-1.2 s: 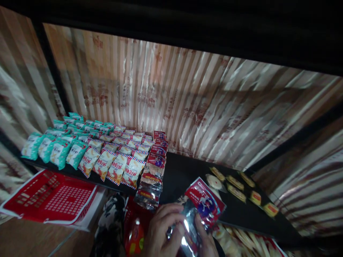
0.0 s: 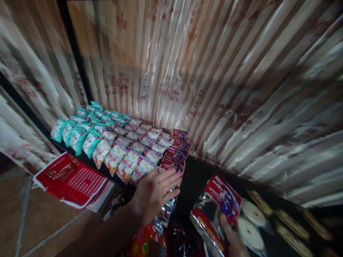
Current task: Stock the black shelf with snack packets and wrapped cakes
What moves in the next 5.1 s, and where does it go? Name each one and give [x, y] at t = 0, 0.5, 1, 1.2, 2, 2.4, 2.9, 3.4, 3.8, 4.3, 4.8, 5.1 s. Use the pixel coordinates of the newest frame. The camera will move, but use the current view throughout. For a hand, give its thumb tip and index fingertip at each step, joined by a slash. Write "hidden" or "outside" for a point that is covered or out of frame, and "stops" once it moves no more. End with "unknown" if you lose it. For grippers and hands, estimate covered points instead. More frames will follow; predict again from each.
red and silver snack packet: [215, 213] [194, 177] [188, 162] [184, 162] [178, 157] [180, 154] [181, 150] [181, 147] [179, 146] [177, 152] stops
left hand: [155, 164]/[175, 168] [178, 187]/[186, 179] [176, 180]/[184, 173] [164, 172]/[170, 167] [172, 178]/[177, 170] [178, 164]/[183, 158] [182, 151]/[185, 154] [181, 148]/[185, 150] [179, 148]/[182, 150] [175, 173]/[178, 165] outside outside
right hand: [214, 213]/[209, 205] [197, 176]/[196, 174] [191, 163]/[196, 159] [189, 164]/[192, 159] [181, 160]/[184, 154] [185, 157]/[183, 155] [186, 152]/[182, 153] [184, 151]/[181, 151] [183, 151]/[179, 148] [182, 160]/[181, 155] [199, 227]/[197, 219] [176, 251]/[173, 242]

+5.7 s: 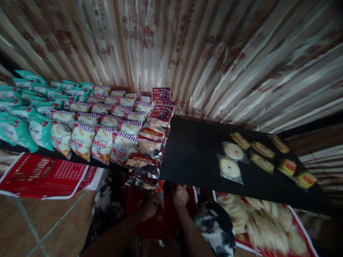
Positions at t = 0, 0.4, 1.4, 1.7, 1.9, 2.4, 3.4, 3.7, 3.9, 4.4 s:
red and silver snack packet: hidden hidden [193, 224] [207, 226] [207, 217] [168, 169] [151, 147] [150, 146] [151, 146] [148, 144]
left hand: [156, 206]/[158, 207] [154, 204]/[156, 190] outside/[188, 237] outside [171, 254]/[173, 221] [139, 191]/[147, 178] [132, 174]/[138, 162] [133, 174]/[140, 162] [133, 174]/[140, 163] [127, 174]/[138, 167]
right hand: [177, 188]/[175, 186] [176, 195]/[171, 192] [199, 253]/[202, 213] unknown

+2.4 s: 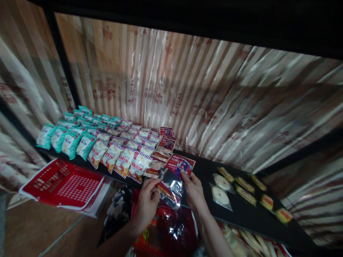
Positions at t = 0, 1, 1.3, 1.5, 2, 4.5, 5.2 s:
red and silver snack packet: [174, 178] [160, 166] stops
left hand: [156, 189]/[161, 181] [149, 181]/[153, 173] [150, 180]/[155, 173] [150, 181]/[155, 174] [148, 178]/[155, 174] unknown
right hand: [181, 169]/[180, 169] [164, 154]/[169, 147] [163, 155]/[164, 151] [162, 156]/[162, 152] [165, 158]/[166, 153] unknown

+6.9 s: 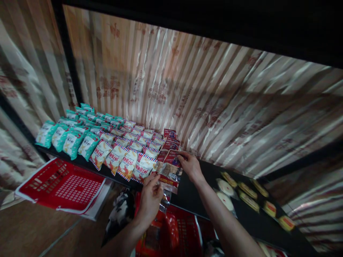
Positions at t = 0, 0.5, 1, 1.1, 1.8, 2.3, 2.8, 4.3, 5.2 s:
red and silver snack packet: [171, 171] [168, 164] [167, 163] [167, 163] [167, 161] [166, 160] [166, 158] [173, 149] [172, 151]
left hand: [161, 187]/[161, 176] [163, 177]/[163, 170] [161, 173]/[161, 167] [160, 174]/[161, 167] [160, 175]/[159, 166] [159, 175]/[158, 165] [157, 173]/[159, 167] [175, 154]/[174, 151] [174, 160]/[173, 154]
right hand: [179, 155]/[177, 153] [173, 150]/[170, 152] [171, 149]/[169, 152] [170, 149]/[168, 152] [169, 148]/[168, 149] [167, 150]/[167, 148] [161, 157]/[158, 158] [184, 164]/[179, 162] [178, 165]/[174, 162]

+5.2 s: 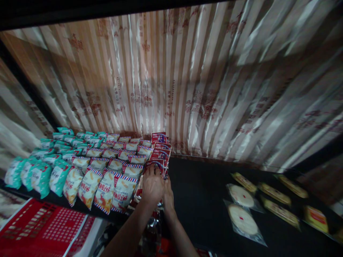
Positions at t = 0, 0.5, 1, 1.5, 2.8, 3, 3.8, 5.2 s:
right hand: [167, 179]/[165, 174] [159, 151]/[157, 143] [154, 147]/[154, 143] [154, 148]/[153, 144] [153, 151]/[152, 148] [154, 150]/[153, 147] [153, 151]/[152, 150] [158, 145]/[158, 142]

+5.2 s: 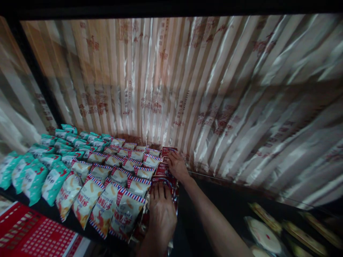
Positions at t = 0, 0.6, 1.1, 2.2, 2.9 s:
left hand: [168, 199]/[167, 186] [167, 197]/[166, 185] [166, 195]/[169, 186] [169, 176]/[172, 177] [169, 178]/[172, 179]
right hand: [168, 159]/[167, 154] [177, 167]/[177, 160] [188, 184]/[185, 178] [183, 207]/[182, 192] [182, 203]/[177, 189]

